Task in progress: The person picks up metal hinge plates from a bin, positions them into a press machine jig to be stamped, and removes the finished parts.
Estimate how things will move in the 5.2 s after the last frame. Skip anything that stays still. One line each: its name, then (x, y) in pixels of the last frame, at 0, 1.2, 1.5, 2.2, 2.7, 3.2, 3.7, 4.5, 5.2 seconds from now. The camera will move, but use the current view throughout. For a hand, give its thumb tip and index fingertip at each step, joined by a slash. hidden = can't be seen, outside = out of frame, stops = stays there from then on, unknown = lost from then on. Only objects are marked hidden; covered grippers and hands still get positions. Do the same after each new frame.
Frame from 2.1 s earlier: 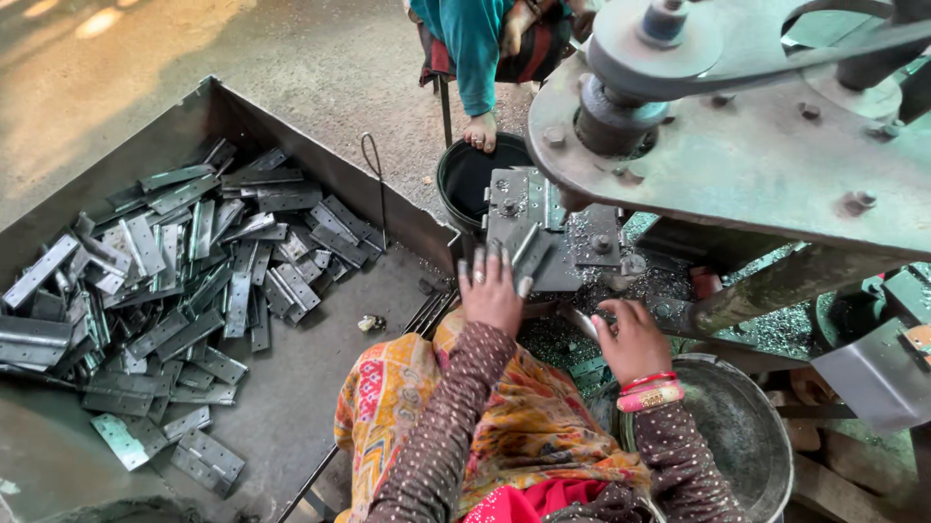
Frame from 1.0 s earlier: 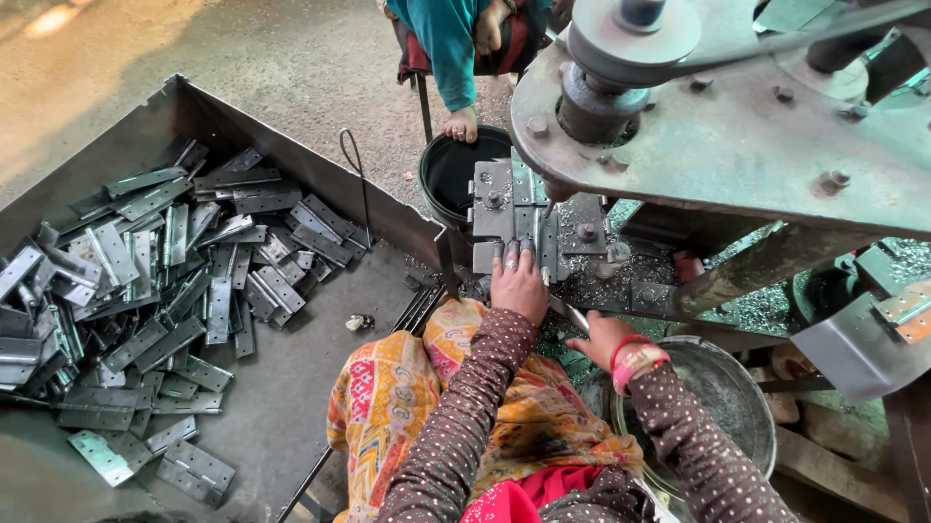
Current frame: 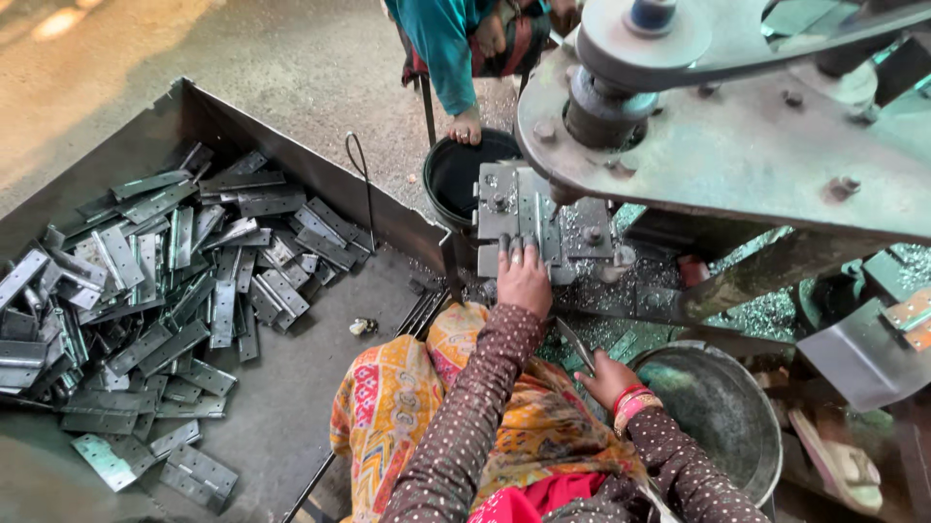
steel hinge plate: (537, 221) (535, 200) (539, 251) (511, 250) (546, 259) (542, 238) (536, 227) (536, 217) (531, 202)
left hand: (540, 269)/(532, 253) (531, 240)/(529, 231) (545, 296)/(544, 277) (549, 279)/(535, 259) (557, 285)/(536, 262) (543, 284)/(533, 267) (535, 265)/(529, 251) (538, 266)/(534, 251) (489, 264)/(481, 247)
right hand: (576, 371)/(597, 364) (574, 371)/(593, 370) (596, 313)/(620, 296) (620, 312)/(640, 299) (615, 311)/(633, 299) (574, 376)/(592, 356) (576, 376)/(596, 371) (573, 376)/(595, 365) (589, 356)/(606, 338)

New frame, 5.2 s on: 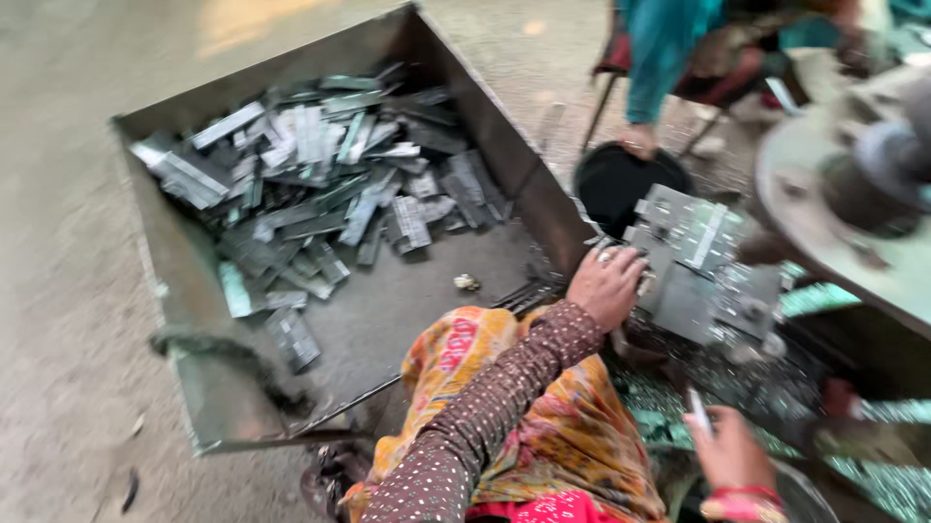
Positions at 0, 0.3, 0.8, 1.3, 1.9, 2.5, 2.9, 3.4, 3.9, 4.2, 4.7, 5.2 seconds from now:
steel hinge plate: (409, 222) (409, 222) (404, 226) (641, 301) (678, 290) (686, 268) (680, 272) (692, 261) (694, 246) (692, 246) (687, 247) (693, 242)
metal press lever handle: (698, 413) (703, 396) (703, 396) (694, 373) (684, 394) (688, 382) (670, 395) (677, 398) (685, 394) (688, 378) (680, 385) (670, 401)
left hand: (635, 280)/(634, 260) (443, 235)/(431, 216) (400, 235)/(400, 225) (646, 343)/(658, 322) (667, 334)/(667, 306) (682, 306)/(677, 288) (674, 309)/(670, 296) (674, 310)/(672, 290) (687, 289)/(688, 270) (678, 291)/(680, 274) stops
right hand: (690, 416)/(716, 408) (728, 393)/(749, 388) (728, 395)/(749, 385) (713, 383)/(732, 370) (683, 410)/(713, 400) (670, 410)/(700, 408) (664, 414)/(693, 415) (662, 429)/(683, 430) (671, 415)/(696, 421) (668, 407)/(698, 407) (665, 408)/(696, 403) (657, 426)/(678, 428)

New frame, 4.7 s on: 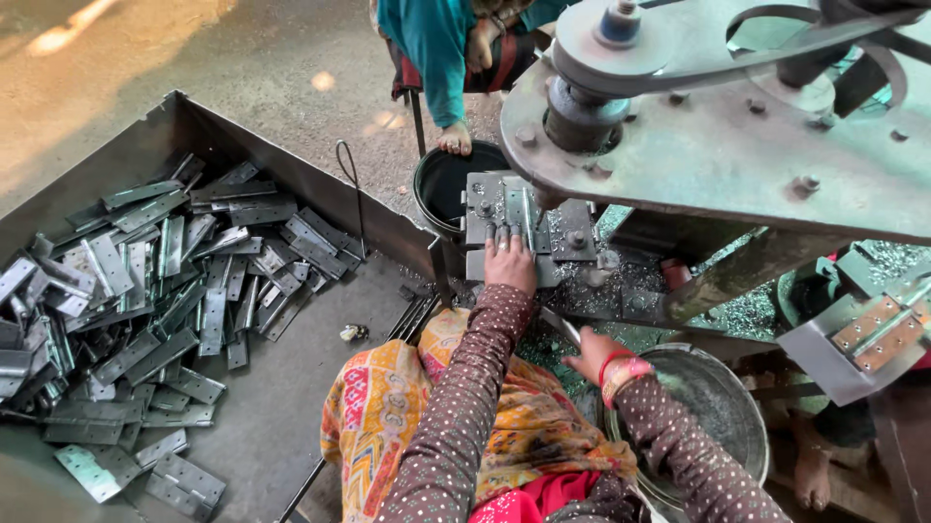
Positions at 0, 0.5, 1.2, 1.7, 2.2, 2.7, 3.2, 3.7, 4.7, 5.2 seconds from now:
steel hinge plate: (525, 214) (527, 208) (524, 208) (552, 278) (511, 250) (511, 267) (533, 247) (527, 245) (527, 233) (528, 218)
metal press lever handle: (567, 330) (568, 347) (567, 348) (591, 336) (591, 336) (591, 336) (591, 336) (568, 335) (568, 355) (568, 335)
left hand: (526, 253)/(523, 239) (529, 254)/(524, 241) (521, 240)/(518, 230) (558, 310)/(555, 294) (548, 265)/(534, 250) (513, 288)/(493, 251) (556, 270)/(525, 248) (539, 272)/(522, 248) (536, 266)/(523, 252) (533, 254)/(528, 245)
right hand: (566, 355)/(587, 339) (568, 374)/(585, 366) (568, 362)/(588, 356) (622, 304)/(644, 291) (624, 310)/(644, 296) (620, 310)/(637, 297) (604, 314)/(622, 304) (568, 364)/(589, 341) (569, 376)/(588, 370) (566, 365)/(588, 356)

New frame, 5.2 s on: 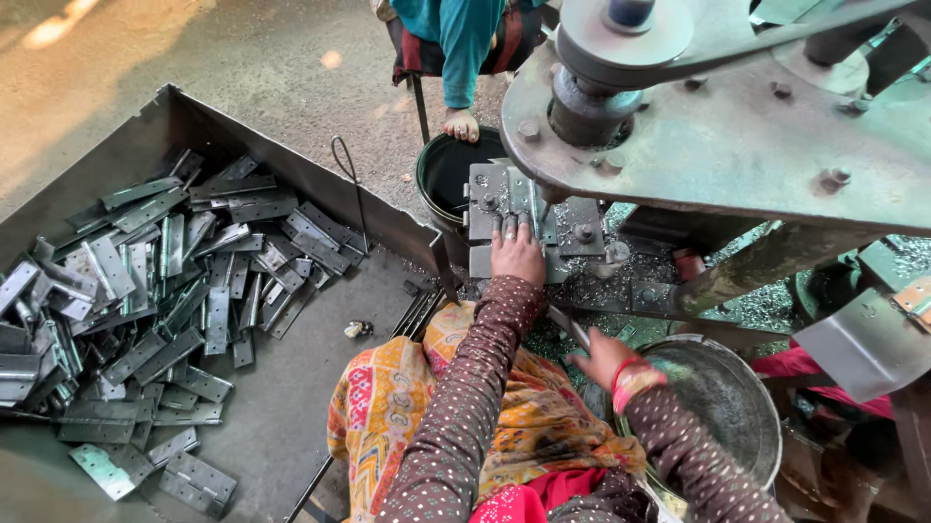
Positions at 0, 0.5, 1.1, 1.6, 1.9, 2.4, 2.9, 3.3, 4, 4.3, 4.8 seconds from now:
steel hinge plate: (531, 211) (532, 200) (534, 196) stops
steel hinge plate: hidden hidden hidden hidden hidden (253, 314) (291, 389) (296, 384) (371, 298) (486, 239) (527, 263)
metal press lever handle: (573, 330) (576, 321) (579, 324) (585, 346) (577, 323) stops
left hand: (536, 248)/(531, 238) (533, 246)/(528, 236) (535, 242)/(529, 236) (481, 245)/(477, 238) (297, 312)/(288, 307) (256, 307)/(249, 304) (295, 414)/(274, 401) (289, 400)/(282, 392) (360, 306)/(344, 289) (472, 263)/(464, 236) (543, 300)/(522, 275)
right hand: (571, 360)/(593, 350) (571, 355)/(597, 343) (577, 354)/(601, 340) (587, 364)/(606, 349) (597, 306)/(609, 297) (609, 309)/(619, 296) (603, 311)/(612, 300) (606, 311)/(615, 300) (597, 311)/(607, 301) (593, 313)/(602, 303) (593, 317)/(600, 306)

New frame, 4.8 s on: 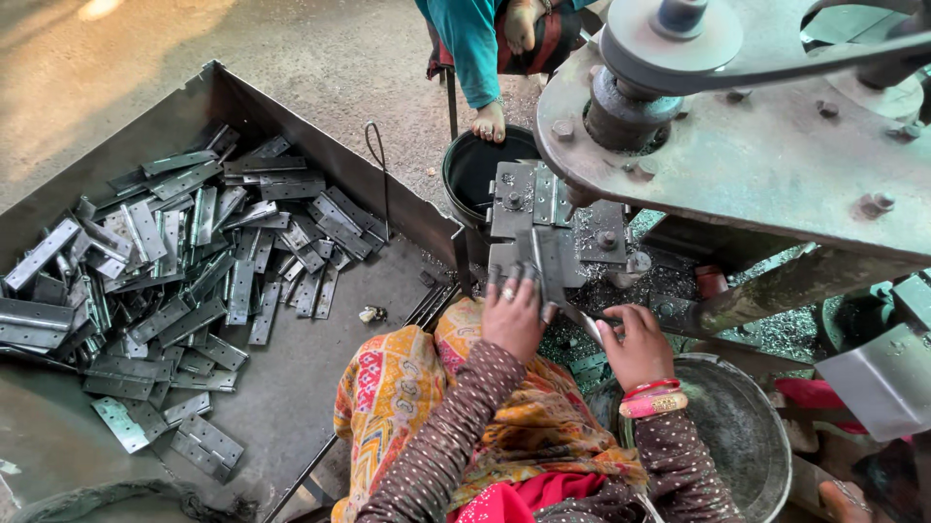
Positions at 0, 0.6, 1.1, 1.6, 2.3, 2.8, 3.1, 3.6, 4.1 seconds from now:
steel hinge plate: (540, 266) (552, 255) (552, 246) (547, 224) (553, 213) (552, 196) (552, 201) (581, 298) (538, 243)
metal press lever handle: (589, 325) (590, 327) (580, 359) (580, 354) (581, 359) (583, 354) (589, 343) (604, 342) (604, 342)
left hand: (552, 304)/(534, 278) (559, 286)/(542, 263) (553, 273)/(541, 256) (549, 261)/(540, 244) (552, 256)/(548, 239) (547, 236)/(543, 229) (550, 245)/(546, 236) (569, 312)/(572, 300) (550, 263)/(526, 228)
right hand: (601, 325)/(610, 314) (599, 324)/(607, 315) (581, 381)/(599, 373) (580, 374)/(600, 367) (581, 381)/(600, 379) (580, 374)/(602, 372) (589, 357)/(609, 352) (639, 317)/(660, 303) (636, 317)/(653, 305)

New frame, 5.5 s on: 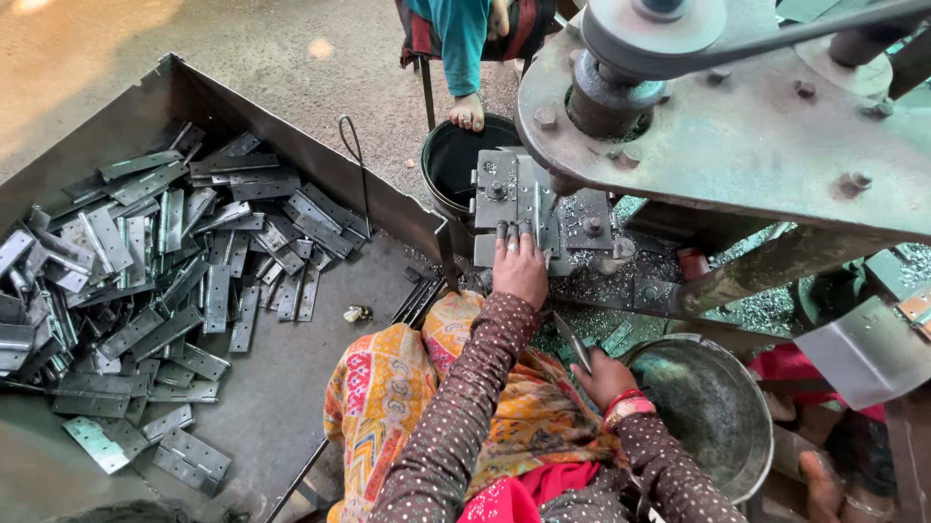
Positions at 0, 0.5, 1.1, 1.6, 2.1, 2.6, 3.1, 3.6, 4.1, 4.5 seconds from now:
steel hinge plate: (537, 216) (536, 208) (531, 191) stops
steel hinge plate: hidden hidden hidden hidden (257, 329) (304, 360) (301, 367) (310, 382) (331, 377) (334, 313)
metal press lever handle: (575, 343) (571, 352) (574, 346) (587, 315) (587, 315) (587, 315) (587, 315) (587, 315) (587, 315) (579, 313)
left hand: (536, 266)/(526, 248) (539, 253)/(533, 239) (531, 241)/(532, 234) (352, 272)/(344, 266) (261, 352)/(251, 345) (284, 373)/(270, 362) (303, 377)/(287, 369) (275, 368)/(263, 362) (323, 367)/(321, 355) (320, 316)/(310, 295)
right hand: (570, 373)/(589, 368) (570, 371)/(591, 368) (574, 364)/(593, 363) (615, 298)/(631, 289) (619, 283)/(637, 275) (610, 288)/(621, 281) (606, 290)/(616, 284) (606, 290)/(617, 283) (598, 294)/(609, 286) (591, 302)/(603, 291)

